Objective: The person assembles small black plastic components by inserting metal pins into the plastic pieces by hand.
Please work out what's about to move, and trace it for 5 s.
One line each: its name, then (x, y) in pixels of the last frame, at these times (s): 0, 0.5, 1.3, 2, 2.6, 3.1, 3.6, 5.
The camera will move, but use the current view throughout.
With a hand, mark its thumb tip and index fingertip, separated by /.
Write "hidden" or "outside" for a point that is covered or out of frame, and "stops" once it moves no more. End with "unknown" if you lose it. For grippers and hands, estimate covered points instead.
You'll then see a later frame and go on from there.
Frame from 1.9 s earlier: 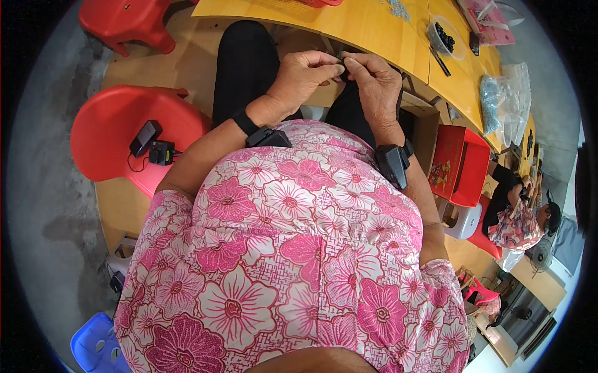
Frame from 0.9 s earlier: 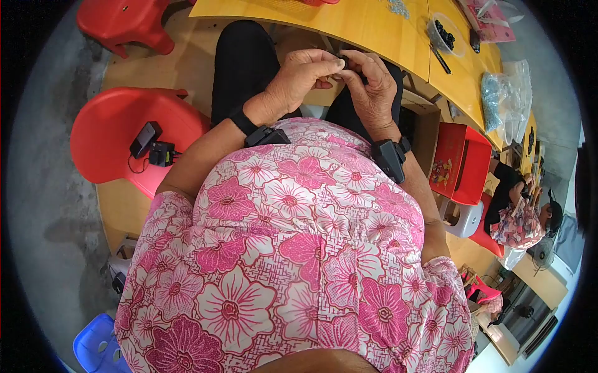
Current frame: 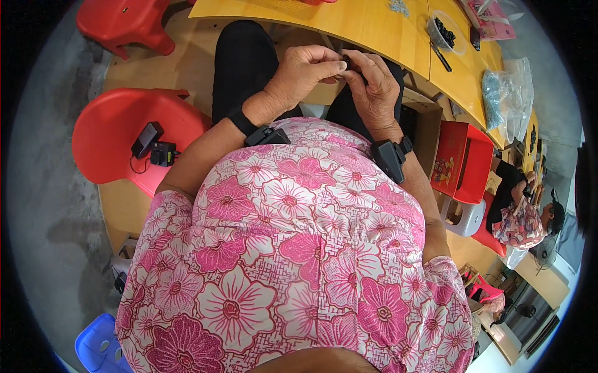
black plastic joint assembly: (347, 62) (348, 63) (352, 63) (354, 65) (360, 65) (358, 65) (356, 66) (441, 38)
left hand: (341, 65)/(344, 65) (341, 65)/(346, 66) (351, 74)/(354, 59) (361, 86)/(363, 53) (361, 75)/(365, 57) (350, 65)/(354, 66) (351, 68)/(354, 68) (330, 76)/(339, 66)
right hand: (344, 71)/(348, 53) (344, 72)/(350, 53) (352, 71)/(357, 55) (351, 72)/(357, 57) (351, 73)/(360, 57) (351, 72)/(359, 53) (347, 74)/(356, 55) (436, 40)/(441, 36)

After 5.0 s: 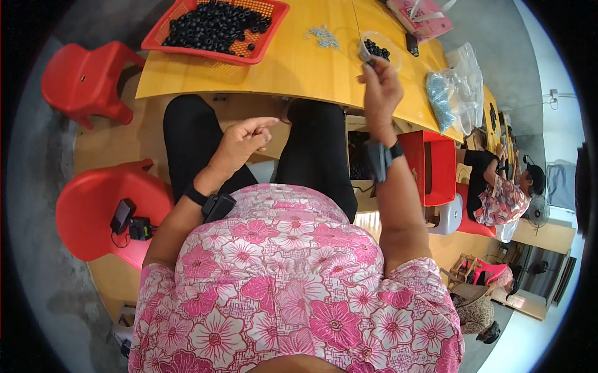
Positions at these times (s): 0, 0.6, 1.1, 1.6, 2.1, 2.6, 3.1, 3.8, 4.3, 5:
black plastic socket cap: hidden hidden hidden (277, 38) (282, 100) (282, 107) stops
left hand: (269, 136)/(277, 123) (288, 116)/(298, 104) (290, 122)/(300, 108) (277, 106)/(288, 102) (270, 100)/(285, 99) (274, 105)/(284, 106) stops
right hand: (366, 67)/(371, 60) (338, 41)/(337, 37) (261, 41)/(260, 38) (278, 43)/(275, 36) (286, 103)/(281, 96) (283, 111)/(279, 100) (282, 112)/(279, 104) (329, 57)/(327, 48) (317, 47)/(315, 35) (310, 68)/(310, 62)

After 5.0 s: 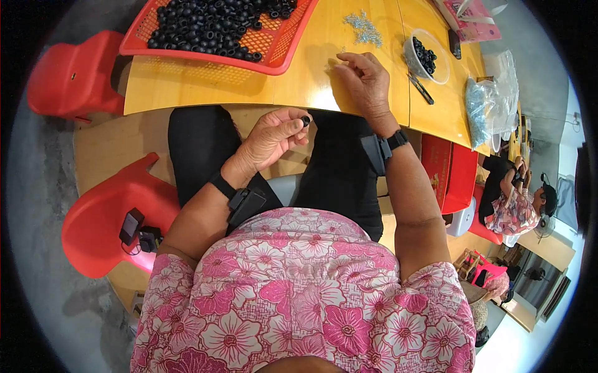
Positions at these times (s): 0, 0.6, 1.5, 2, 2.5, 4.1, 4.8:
small metal pin: (334, 64) (323, 71) (310, 116) (309, 115) (308, 115) hidden hidden
left hand: (297, 123)/(307, 119) (297, 119)/(306, 117) (302, 121)/(306, 111) (301, 119)/(304, 110) (301, 121)/(306, 111) (306, 128)/(311, 122) (309, 126)/(313, 121)
right hand: (342, 68)/(342, 59) (328, 73)/(332, 69) (316, 118)/(320, 111) (316, 118)/(321, 112) (315, 116)/(315, 108) (293, 18)/(282, 17) (280, 22)/(273, 22)

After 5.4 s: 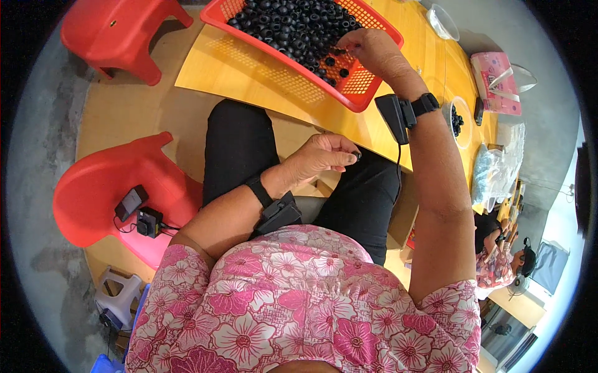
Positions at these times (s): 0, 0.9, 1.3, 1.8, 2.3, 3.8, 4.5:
black plastic socket cap: (356, 155) (356, 155) (356, 157) (355, 158) (344, 152) (370, 217) (370, 212)
small black plastic insert: hidden hidden hidden hidden (394, 110) (382, 214) (382, 211)
left hand: (352, 159)/(356, 156) (352, 159)/(355, 154) (351, 160)/(354, 155) (351, 160)/(355, 156) (340, 152)/(344, 149) (359, 221)/(369, 211) (362, 215)/(369, 208)
right hand: (352, 46)/(341, 43) (344, 56)/(345, 46) (341, 54)/(343, 45) (346, 45)/(346, 43) (401, 116)/(397, 100) (385, 220)/(387, 205) (384, 217)/(386, 204)

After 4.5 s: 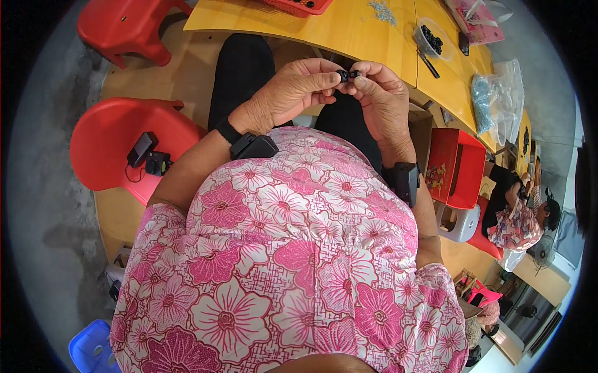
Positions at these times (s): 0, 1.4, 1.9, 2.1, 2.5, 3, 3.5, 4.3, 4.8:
small black plastic insert: (353, 75) (346, 77) (344, 77) (342, 76) stops
right hand: (357, 80)/(355, 67) (350, 83)/(347, 71) (347, 83)/(344, 71) (345, 83)/(342, 71) (344, 83)/(341, 72) (342, 84)/(338, 73) (348, 77)/(341, 67) (342, 81)/(339, 71) (343, 81)/(338, 69)

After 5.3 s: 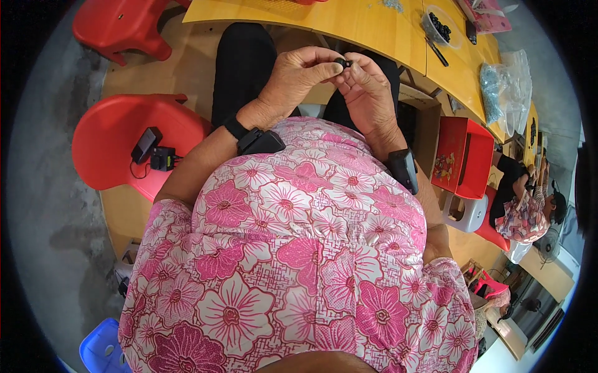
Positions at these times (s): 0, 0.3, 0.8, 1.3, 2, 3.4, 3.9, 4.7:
black plastic socket cap: (339, 63) (340, 65) (341, 67) (341, 69) (337, 70) (339, 69) (340, 69) (338, 77)
small black plastic insert: (348, 63) (349, 66) (349, 68) (348, 69) (345, 70) (345, 70) (345, 69) (345, 77)
left hand: (337, 67)/(340, 61) (338, 69)/(341, 62) (339, 73)/(343, 64) (338, 74)/(344, 63) (331, 75)/(334, 66) (336, 74)/(338, 68) (337, 74)/(339, 66) (334, 81)/(338, 72)
right hand: (357, 66)/(348, 58) (358, 68)/(340, 72) (360, 67)/(343, 72) (358, 67)/(342, 72) (355, 65)/(338, 75) (352, 71)/(347, 62) (353, 67)/(348, 66) (356, 71)/(339, 81)

